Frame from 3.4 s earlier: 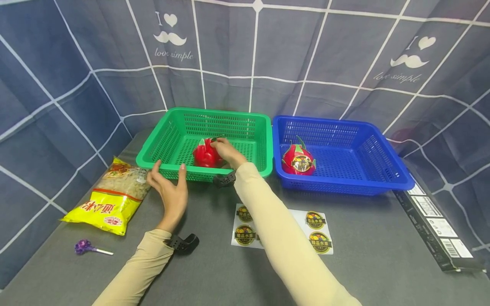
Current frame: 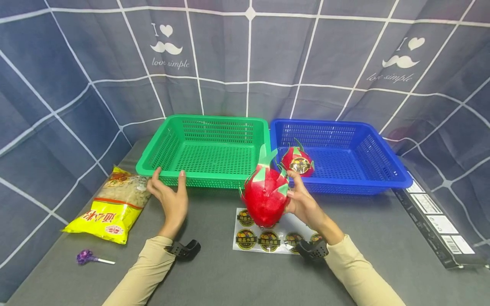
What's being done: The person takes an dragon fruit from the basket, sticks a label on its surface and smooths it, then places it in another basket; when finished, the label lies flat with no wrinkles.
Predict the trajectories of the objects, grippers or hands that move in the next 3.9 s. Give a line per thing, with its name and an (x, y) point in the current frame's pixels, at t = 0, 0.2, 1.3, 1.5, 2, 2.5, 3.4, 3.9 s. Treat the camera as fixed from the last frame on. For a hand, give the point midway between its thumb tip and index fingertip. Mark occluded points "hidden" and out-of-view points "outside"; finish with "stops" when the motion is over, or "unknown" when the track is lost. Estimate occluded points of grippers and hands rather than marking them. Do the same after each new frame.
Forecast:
red dragon fruit: (266, 196) (272, 212) (262, 268) (262, 270) (262, 268) (256, 257) stops
left hand: (167, 170) (166, 170) (166, 170) (166, 170) (166, 171) (165, 171) (234, 206) (239, 224)
right hand: (284, 185) (290, 202) (275, 263) (276, 266) (275, 256) (273, 247) (290, 224) (321, 210)

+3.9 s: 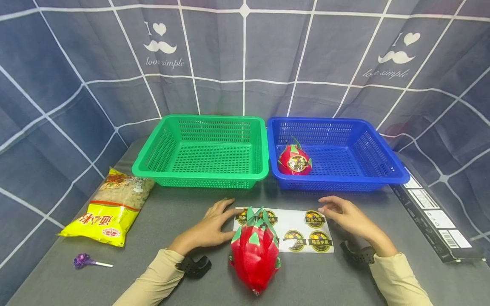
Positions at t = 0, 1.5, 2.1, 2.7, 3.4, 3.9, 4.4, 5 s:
round black and gold label: (315, 219) (315, 219) (314, 220) (313, 215) (304, 220) (296, 230) (292, 233) (294, 229)
left hand: (237, 223) (239, 226) (239, 226) (238, 224) (244, 213) (252, 225) (255, 230) (250, 229)
right hand: (320, 208) (319, 209) (314, 213) (314, 210) (302, 215) (293, 225) (288, 228) (288, 224)

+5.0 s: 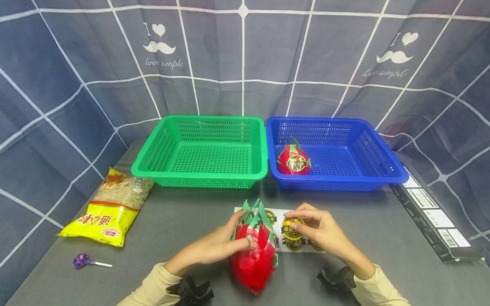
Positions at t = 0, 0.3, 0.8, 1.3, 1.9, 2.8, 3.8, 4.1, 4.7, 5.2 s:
red dragon fruit: (253, 253) (253, 249) (255, 235) (256, 228) (256, 228) (257, 228) (266, 230) stops
round black and gold label: (292, 228) (293, 227) (287, 235) (275, 245) (275, 244) (275, 241) (283, 247) (282, 247) (281, 246) (279, 245)
left hand: (249, 228) (244, 223) (242, 215) (241, 213) (241, 214) (242, 214) (247, 223) stops
right hand: (287, 223) (286, 223) (283, 229) (275, 237) (274, 237) (274, 235) (275, 229) (274, 229) (275, 228) (277, 225)

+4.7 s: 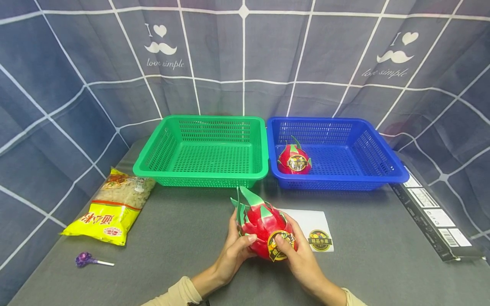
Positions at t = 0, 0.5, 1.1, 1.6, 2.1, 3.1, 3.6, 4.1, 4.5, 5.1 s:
red dragon fruit: (266, 230) (266, 231) (265, 230) (266, 232) (267, 232) (267, 233) (272, 244) (275, 250) (276, 256) (277, 260)
round black and gold label: (281, 245) (279, 244) (278, 243) (280, 245) (280, 246) (280, 248) (283, 267) (284, 278) (288, 288) (289, 292)
left hand: (246, 222) (247, 223) (246, 221) (247, 223) (247, 223) (247, 224) (255, 228) (257, 231) (262, 240) (264, 243)
right hand: (276, 227) (278, 224) (280, 223) (272, 230) (270, 235) (270, 235) (277, 229) (274, 237) (270, 252) (272, 256)

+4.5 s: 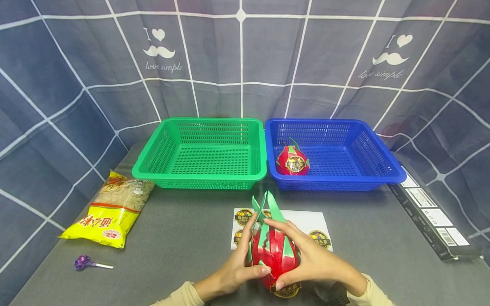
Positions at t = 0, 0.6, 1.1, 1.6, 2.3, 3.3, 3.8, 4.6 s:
red dragon fruit: (275, 257) (275, 260) (277, 257) (292, 238) (334, 174) (333, 145) (328, 158) (325, 161)
round black and gold label: (286, 288) (287, 292) (287, 290) (299, 269) (333, 193) (332, 155) (328, 166) (325, 168)
left hand: (260, 241) (263, 243) (261, 240) (262, 232) (272, 195) (282, 169) stops
right hand: (269, 253) (271, 257) (273, 253) (289, 231) (336, 162) (333, 131) (323, 147) (322, 150)

